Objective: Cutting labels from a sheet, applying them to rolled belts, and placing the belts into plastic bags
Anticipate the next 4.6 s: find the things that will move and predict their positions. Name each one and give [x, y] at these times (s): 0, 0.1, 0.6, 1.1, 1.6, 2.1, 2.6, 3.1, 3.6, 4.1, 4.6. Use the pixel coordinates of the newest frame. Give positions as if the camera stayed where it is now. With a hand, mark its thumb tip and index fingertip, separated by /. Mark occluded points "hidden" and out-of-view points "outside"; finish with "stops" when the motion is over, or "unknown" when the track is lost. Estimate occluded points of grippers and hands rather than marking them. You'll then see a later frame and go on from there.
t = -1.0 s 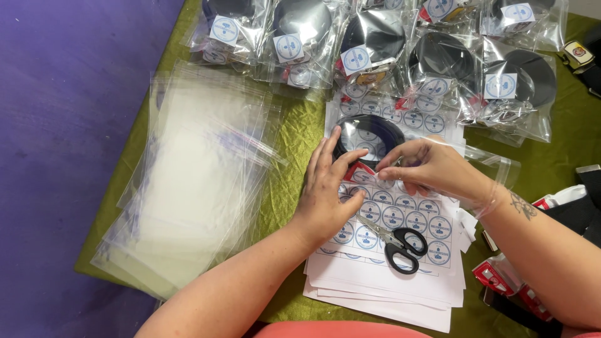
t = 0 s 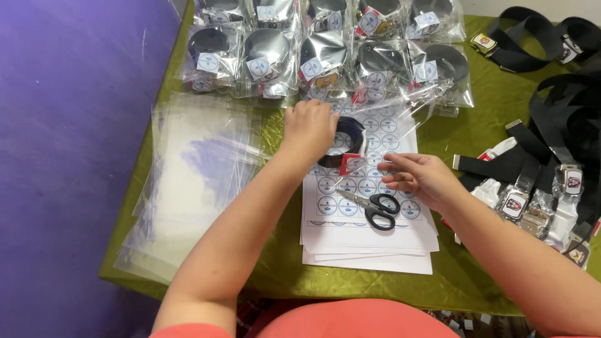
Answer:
rolled black belt with red buckle: [341, 144] [340, 142] [339, 147] [348, 175] [345, 196] [343, 191] [343, 188] [350, 147] [346, 154] [346, 159] [346, 164]
clear plastic bag: [371, 130] [372, 128] [361, 135] [361, 145] [350, 167] [348, 162] [348, 159] [365, 131] [360, 124] [354, 135] [350, 162]
left hand: [338, 117]/[330, 112] [337, 110]/[332, 114] [337, 113]/[333, 116] [324, 152]/[323, 155] [323, 155]/[320, 159] [309, 153]/[309, 158] [312, 151]/[307, 145] [319, 137]/[318, 132] [313, 134]/[314, 141] [308, 136]/[305, 153] [324, 144]/[319, 148]
right hand: [391, 155]/[386, 159] [386, 152]/[382, 158] [376, 154]/[376, 159] [388, 150]/[389, 155] [384, 158]/[382, 157] [387, 157]/[392, 152] [388, 155]/[391, 146] [412, 143]/[414, 133] [411, 143]/[406, 147] [403, 151]/[404, 130] [367, 183]/[371, 142]

